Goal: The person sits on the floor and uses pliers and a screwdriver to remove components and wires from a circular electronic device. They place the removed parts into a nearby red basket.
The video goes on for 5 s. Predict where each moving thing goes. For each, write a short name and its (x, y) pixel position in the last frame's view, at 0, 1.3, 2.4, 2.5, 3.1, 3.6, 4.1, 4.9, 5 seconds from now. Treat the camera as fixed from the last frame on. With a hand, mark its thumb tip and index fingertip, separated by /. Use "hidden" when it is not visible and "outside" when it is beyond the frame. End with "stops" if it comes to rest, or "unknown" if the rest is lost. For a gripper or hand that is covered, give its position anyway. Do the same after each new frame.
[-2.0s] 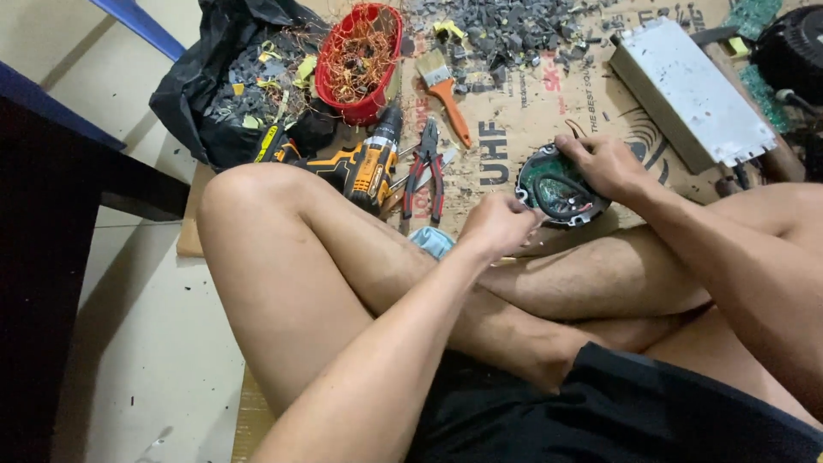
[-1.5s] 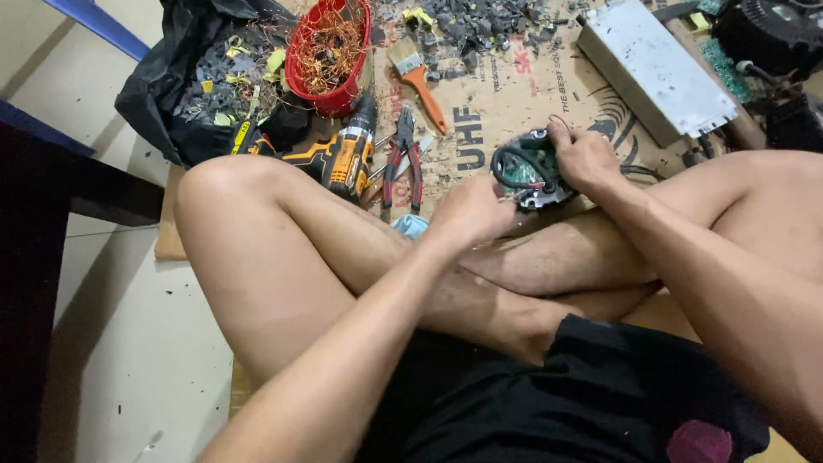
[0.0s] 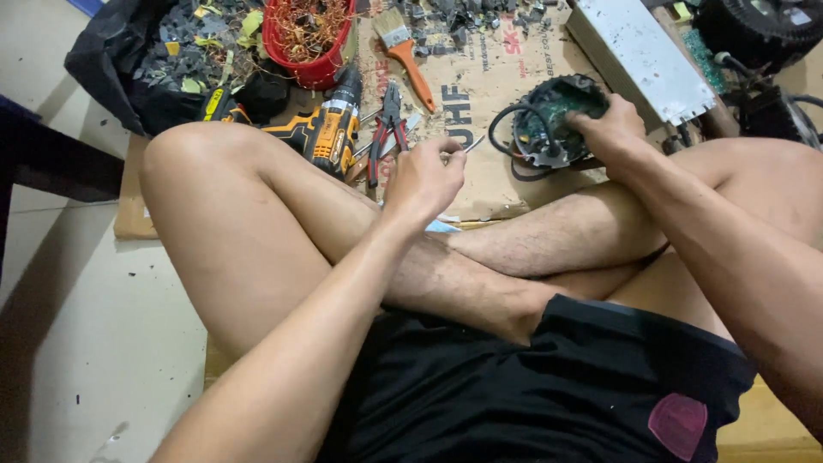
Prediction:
orange and black cordless drill: (312, 132) (370, 93) (492, 138) stops
screwdriver with taped handle: (457, 153) (455, 184) stops
left hand: (462, 157)/(464, 156) (357, 120)/(350, 91) (522, 157)/(514, 157) (521, 157)/(511, 156) stops

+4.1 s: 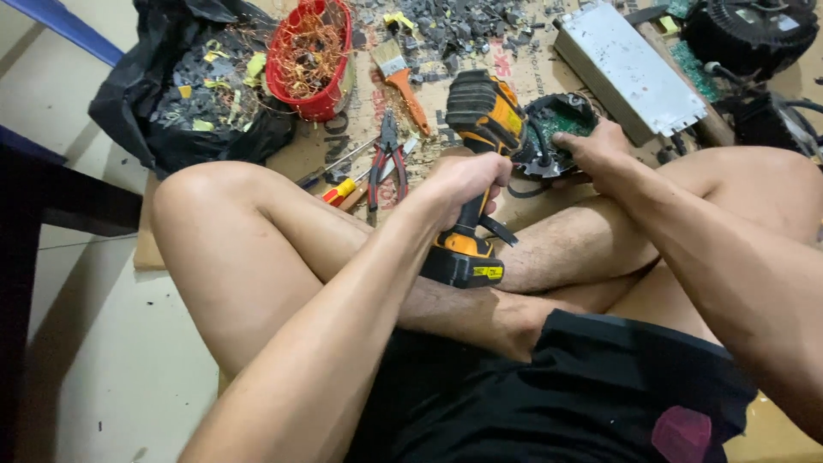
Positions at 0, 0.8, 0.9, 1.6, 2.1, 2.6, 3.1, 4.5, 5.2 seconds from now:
round black device with green circuit board: (557, 135) (560, 132) (559, 132) (560, 132) (588, 116) (577, 91) (542, 72) (565, 127) (572, 124)
orange and black cordless drill: (476, 167) (476, 165) (474, 165) (461, 153) (412, 119) (388, 144) (381, 137) (381, 137) (391, 132)
paintbrush with orange handle: (400, 81) (400, 81) (400, 81) (400, 81) (407, 74) (411, 68) (398, 71) stops
left hand: (505, 184)/(498, 182) (505, 180)/(496, 177) (506, 178)/(497, 176) (498, 166)/(492, 168) (450, 132)/(439, 137) (428, 140)/(426, 132) (450, 125)/(488, 123) (467, 127)/(475, 123) (389, 139)/(387, 131)
right hand: (562, 137)/(578, 132) (564, 133)/(579, 130) (561, 132)/(579, 130) (563, 135)/(584, 132) (596, 123)/(629, 118) (599, 105)/(624, 69) (569, 86)/(587, 46) (587, 128)/(613, 117) (588, 134)/(619, 120)

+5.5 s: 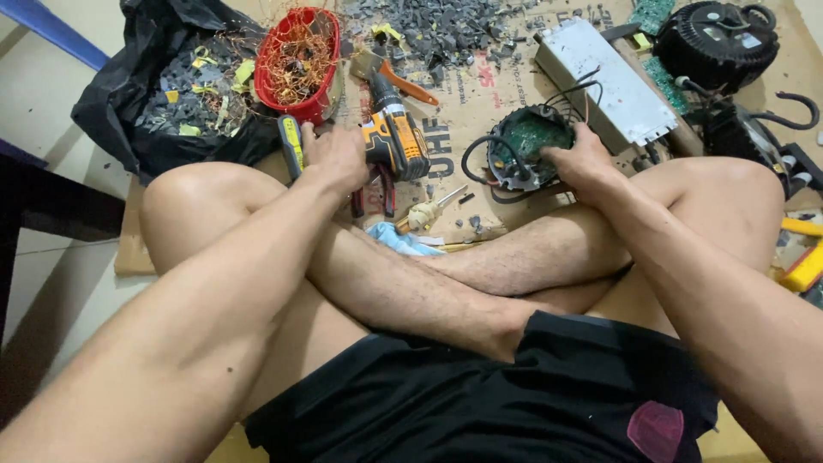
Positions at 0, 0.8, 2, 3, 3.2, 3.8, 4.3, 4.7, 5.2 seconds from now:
round black device with green circuit board: (531, 148) (512, 158) (501, 168) (502, 169) (506, 169) (507, 165) (509, 168) (505, 170) (488, 182)
orange and black cordless drill: (369, 141) (329, 138) stops
screwdriver with taped handle: (426, 213) (426, 200) (464, 209) (477, 214) (479, 212) (479, 197) (480, 195) (459, 207) (437, 204)
left hand: (352, 163)/(352, 150) (435, 201)/(414, 192) (472, 217)/(485, 219) (489, 217)/(496, 210) (486, 212)/(491, 207) (485, 203)/(494, 201) (490, 203)/(495, 202) (466, 191)/(474, 197) (450, 206)/(453, 198)
right hand: (546, 149)/(567, 133) (528, 137)/(546, 144) (510, 123)/(523, 141) (520, 123)/(533, 135) (531, 127)/(543, 137) (528, 122)/(537, 142) (536, 131)/(549, 142) (528, 134)/(532, 148) (485, 172)/(494, 152)

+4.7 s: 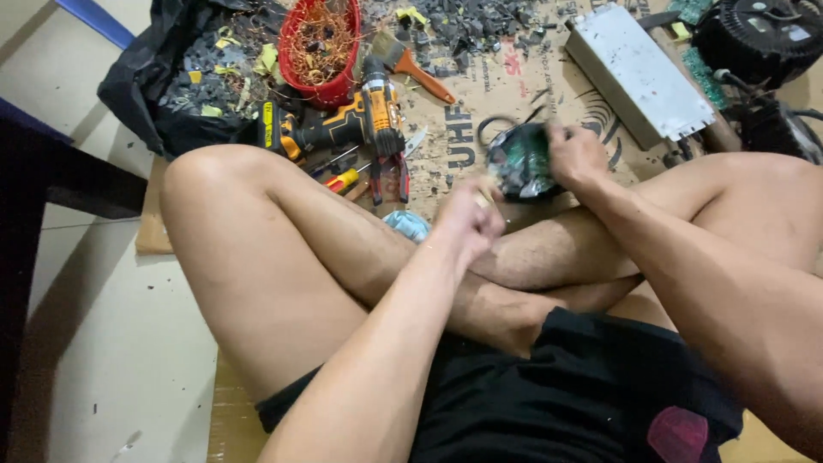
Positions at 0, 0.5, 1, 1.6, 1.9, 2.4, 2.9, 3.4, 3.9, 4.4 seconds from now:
round black device with green circuit board: (527, 163) (511, 175) (521, 176) (516, 180) (503, 187) (513, 177) stops
screwdriver with taped handle: (484, 202) (465, 195) (475, 208) (473, 210) (470, 212) hidden hidden hidden (487, 205) (488, 212)
left hand: (488, 184)/(496, 191) (471, 200)/(473, 191) (473, 216)/(481, 205) (472, 218)/(483, 207) (464, 222)/(478, 212) (493, 188)/(476, 186) (477, 203)/(469, 198) (473, 198)/(478, 196) (484, 214)/(496, 211) (488, 218)/(495, 215)
right hand: (553, 126)/(557, 140) (508, 165)/(519, 144) (499, 190)/(515, 185) (496, 182)/(514, 187) (519, 129)/(524, 142) (528, 141)/(537, 151) (532, 142)/(533, 155) (536, 144)/(540, 160) (525, 139)/(532, 152) (529, 139)/(535, 152)

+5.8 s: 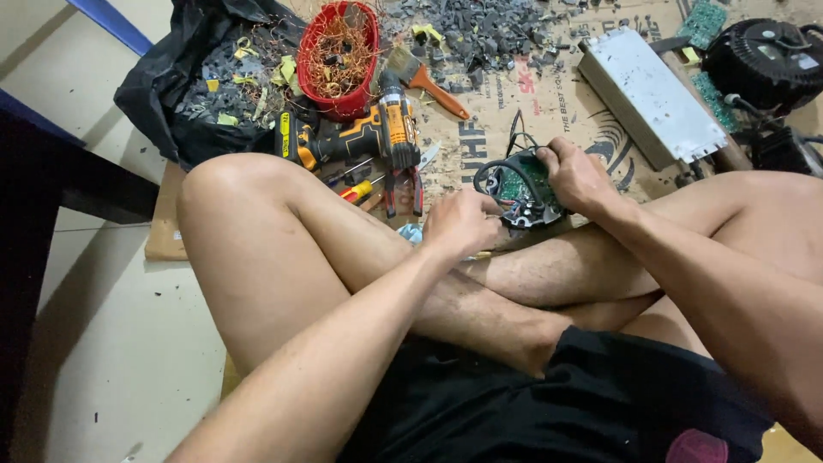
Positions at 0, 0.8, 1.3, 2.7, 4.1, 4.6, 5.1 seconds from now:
round black device with green circuit board: (529, 190) (530, 187) (535, 191) (538, 172) (534, 172) (534, 181) (535, 180)
screwdriver with taped handle: (492, 216) hidden hidden (480, 240) stops
red and black pliers: (404, 185) (404, 185) (404, 185) hidden (448, 180) (455, 183) (477, 186)
left hand: (495, 225)/(501, 217) (504, 227)/(510, 221) (520, 210)/(520, 215) (430, 185)/(402, 147) (435, 208)/(422, 180) (439, 170)/(445, 151) (472, 184)/(461, 172)
right hand: (539, 152)/(542, 159) (540, 148)/(543, 157) (547, 156)/(552, 166) (554, 149)/(572, 154) (557, 141)/(565, 148) (547, 141)/(549, 145) (546, 141)/(547, 147)

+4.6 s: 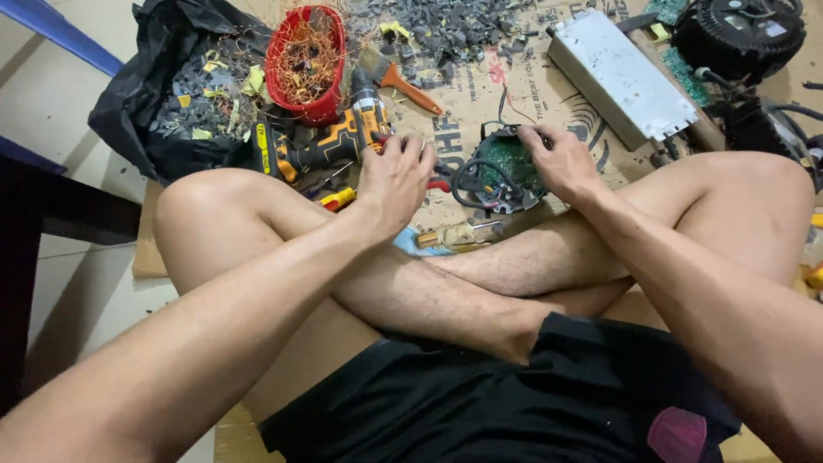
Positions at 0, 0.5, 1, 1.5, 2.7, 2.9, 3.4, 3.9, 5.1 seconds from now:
round black device with green circuit board: (512, 170) (512, 169) (511, 169) (511, 168) (525, 154) (525, 153) (511, 158) (511, 158) (518, 167)
red and black pliers: (432, 177) (456, 179) (449, 228) (470, 234) (458, 191) (461, 190) (427, 157) (432, 169) (455, 194)
left hand: (415, 167)/(420, 147) (449, 177)/(438, 167) (473, 224)/(461, 231) (496, 222)/(485, 229) (434, 213)/(447, 203) (433, 213)/(447, 201) (423, 191)/(426, 186) (425, 200)/(418, 189) (431, 202)/(431, 188)
right hand: (520, 129)/(525, 132) (518, 129)/(521, 135) (515, 125)/(520, 133) (513, 128)/(520, 131) (509, 182)/(512, 167) (507, 181)/(505, 162) (441, 103)/(448, 117) (550, 106)/(557, 105) (539, 138)/(562, 148)

